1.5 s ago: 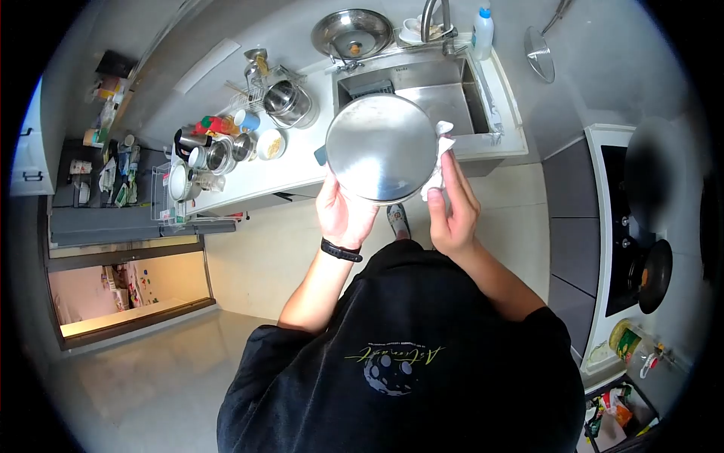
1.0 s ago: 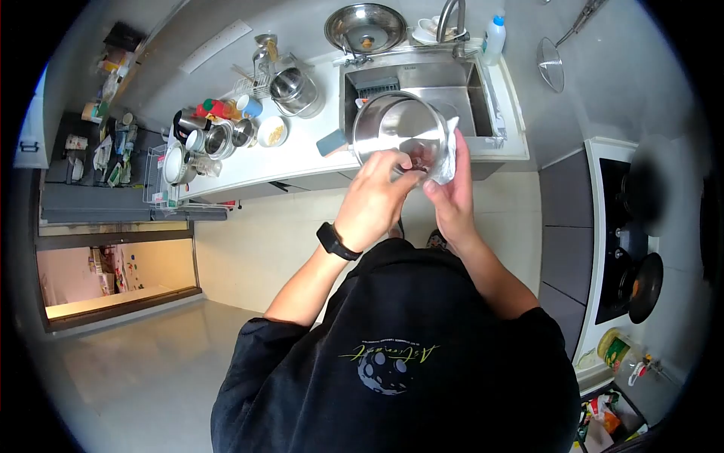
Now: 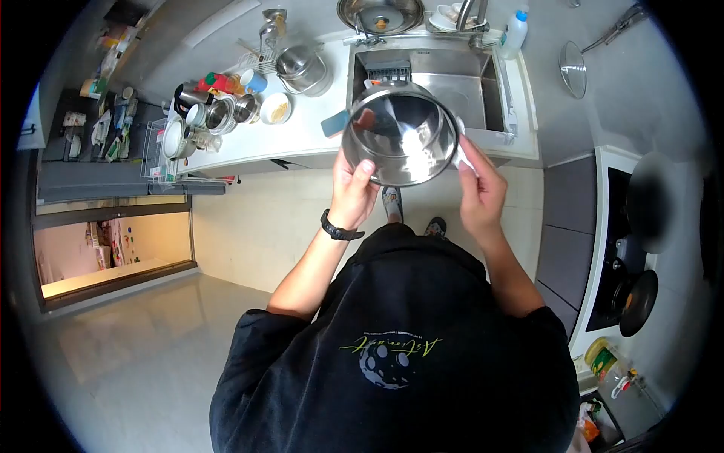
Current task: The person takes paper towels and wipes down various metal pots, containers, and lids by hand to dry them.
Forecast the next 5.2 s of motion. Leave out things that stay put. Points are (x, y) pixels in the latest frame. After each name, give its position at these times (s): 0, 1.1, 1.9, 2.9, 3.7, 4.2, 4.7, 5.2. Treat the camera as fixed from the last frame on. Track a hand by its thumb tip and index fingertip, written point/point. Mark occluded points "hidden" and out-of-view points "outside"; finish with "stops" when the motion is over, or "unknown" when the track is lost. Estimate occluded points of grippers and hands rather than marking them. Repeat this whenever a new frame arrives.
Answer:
steel pot: (400, 134) (408, 143) (414, 181) (412, 166) (430, 209) (506, 214) (528, 214) (516, 175)
crumpled white paper towel: (462, 153) hidden (431, 119) (441, 116) (513, 159) (545, 182) (564, 212) (563, 166)
left hand: (367, 160)/(363, 117) (408, 194)/(367, 111) (415, 234)/(379, 137) (427, 206)/(375, 124) (410, 255)/(443, 180) (470, 236)/(530, 183) (508, 223)/(555, 194) (520, 176)/(539, 138)
right hand: (467, 163)/(464, 133) (443, 172)/(430, 166) (423, 226)/(439, 138) (419, 213)/(424, 144) (443, 237)/(426, 148) (493, 246)/(545, 182) (489, 231)/(558, 213) (493, 193)/(564, 162)

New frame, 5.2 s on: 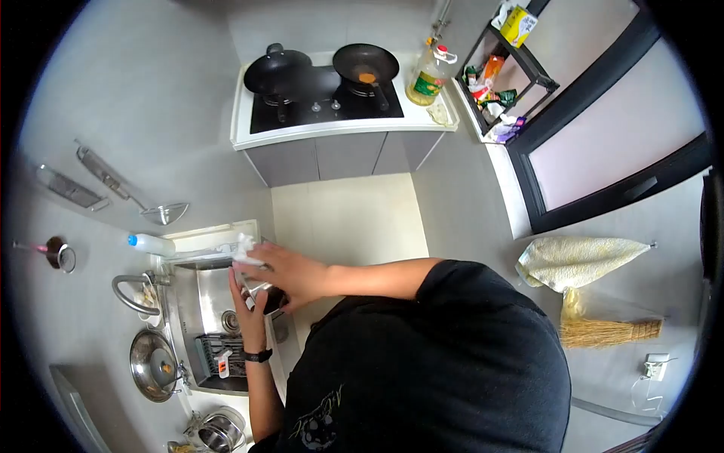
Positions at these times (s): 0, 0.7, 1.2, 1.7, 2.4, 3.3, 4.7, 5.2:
steel pot: (265, 294) (256, 323) (269, 288) (271, 258) (248, 349) outside outside outside
crumpled white paper towel: (244, 251) (229, 270) (261, 239) (264, 209) (264, 328) outside outside hidden
left hand: (265, 290)/(230, 268) (280, 356)/(240, 303) (287, 310)/(257, 260) (296, 270)/(243, 234) (287, 335)/(225, 369) outside outside outside
right hand: (285, 309)/(239, 259) (285, 326)/(223, 267) (298, 300)/(262, 231) (300, 275)/(278, 225) (280, 323)/(261, 318) outside outside outside

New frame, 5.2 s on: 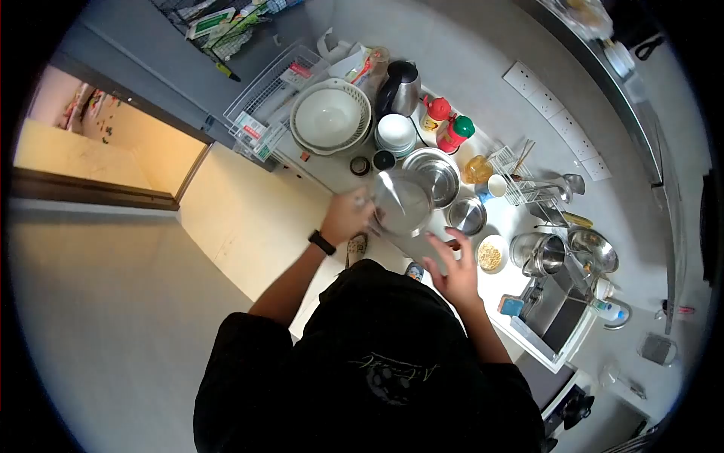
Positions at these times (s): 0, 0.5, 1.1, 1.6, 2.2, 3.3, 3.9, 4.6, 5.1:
steel pot: (400, 203) (332, 109) (333, 116) stops
crumpled white paper towel: hidden hidden (295, 120) (318, 174) (355, 204) (507, 304) (537, 302) (590, 328) (599, 324)
shallow steel lid with yellow sticker: (434, 177) (434, 177) (434, 177) (434, 177) (453, 195) (581, 335) (593, 330) (577, 340) (586, 338)
left hand: (372, 204)/(373, 201) (315, 116)/(313, 115) (306, 119)/(301, 114) (318, 174)/(325, 162) (354, 203)/(365, 194) (506, 302)/(516, 296) (539, 300)/(544, 295) (583, 333)/(588, 330) (590, 334)/(592, 330)
right hand: (429, 258)/(432, 236) (427, 261)/(436, 246) (446, 211)/(446, 216) (440, 206)/(442, 208) (459, 218)/(463, 223) (568, 345)/(573, 344) (581, 345)/(591, 339) (576, 350)/(578, 342) (585, 349)/(587, 343)

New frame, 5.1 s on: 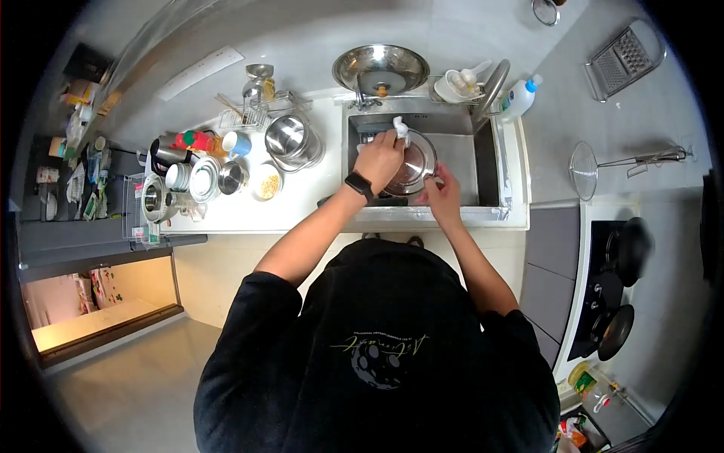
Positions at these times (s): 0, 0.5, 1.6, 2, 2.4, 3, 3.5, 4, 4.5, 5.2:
crumpled white paper towel: (400, 129) (427, 158) (420, 131) (401, 123) (399, 147) (381, 125) (423, 117) (396, 135) (418, 154) (381, 113)
shallow steel lid with yellow sticker: (407, 162) (396, 150) (390, 156) (407, 153) (415, 145) (413, 149) (403, 152) (419, 142) (399, 141) (414, 159)
left hand: (397, 153)/(399, 146) (414, 175)/(424, 171) (406, 155)/(413, 144) (399, 151)/(402, 131) (389, 174)/(395, 165) (374, 155)/(387, 144) (415, 146)/(423, 131) (389, 158)/(389, 155) (413, 177)/(428, 169) (380, 136)/(395, 111)
right hand: (426, 176)/(427, 165) (423, 175)/(420, 158) (414, 176)/(412, 165) (426, 172)/(424, 158) (436, 169)/(440, 152) (438, 168)/(433, 159) (429, 171)/(424, 159) (442, 166)/(438, 152) (429, 161)/(423, 153) (438, 174)/(442, 157)

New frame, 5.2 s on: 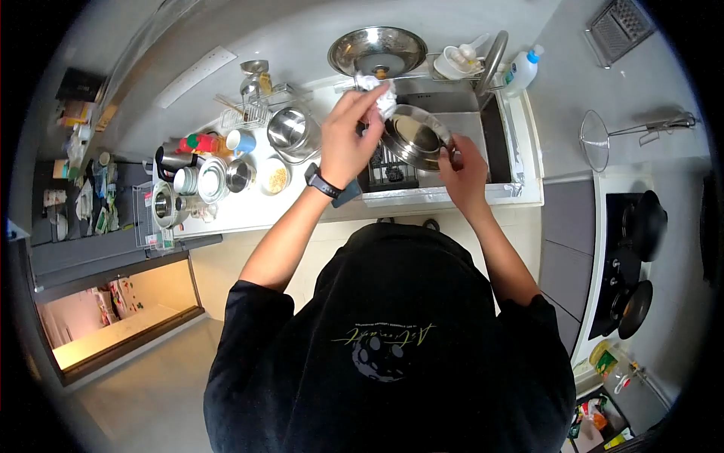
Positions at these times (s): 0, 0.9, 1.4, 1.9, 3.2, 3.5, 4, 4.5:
crumpled white paper towel: (377, 93) (386, 107) (394, 126) (408, 139) (376, 131) (367, 118) (405, 114) (400, 118)
shallow steel lid with yellow sticker: (417, 138) (419, 137) (401, 166) (405, 185) (418, 129) (414, 112) (419, 152) (426, 144)
left hand: (378, 117)/(390, 90) (385, 126)/(383, 110) (375, 132)/(388, 115) (391, 149)/(402, 136) (387, 144)/(383, 142) (380, 122)/(385, 118) (387, 133)/(407, 106) (414, 156)/(410, 111)
right hand: (444, 152)/(447, 135) (447, 149)/(452, 134) (472, 127)/(457, 105) (424, 136)/(416, 130) (444, 145)/(441, 136) (439, 141)/(440, 123) (454, 147)/(426, 138) (464, 169)/(441, 120)

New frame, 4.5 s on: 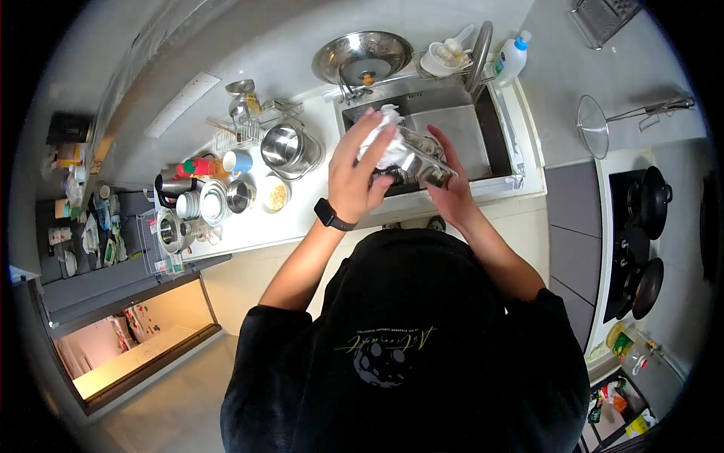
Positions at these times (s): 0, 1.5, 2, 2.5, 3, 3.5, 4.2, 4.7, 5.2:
crumpled white paper towel: (386, 136) (433, 153) (403, 141) (385, 183) (375, 147) (348, 169) (326, 174) (344, 203) (351, 217)
shallow steel lid with yellow sticker: (416, 159) (428, 182) (431, 181) (423, 166) (398, 171) (384, 177) (367, 206) (384, 182) (380, 173)
left hand: (405, 174)/(396, 128) (399, 169)/(426, 151) (389, 163)/(398, 154) (392, 201)/(389, 181) (384, 182)/(388, 172) (353, 199)/(356, 187) (319, 182)/(328, 181) (346, 215)/(340, 203) (345, 225)/(339, 218)
right hand: (458, 181)/(431, 128) (471, 165)/(428, 135) (482, 158)/(429, 134) (467, 171)/(441, 118) (405, 168)/(393, 138) (400, 174)/(399, 133) (401, 180)/(367, 156) (436, 169)/(381, 132) (434, 162)/(370, 129)

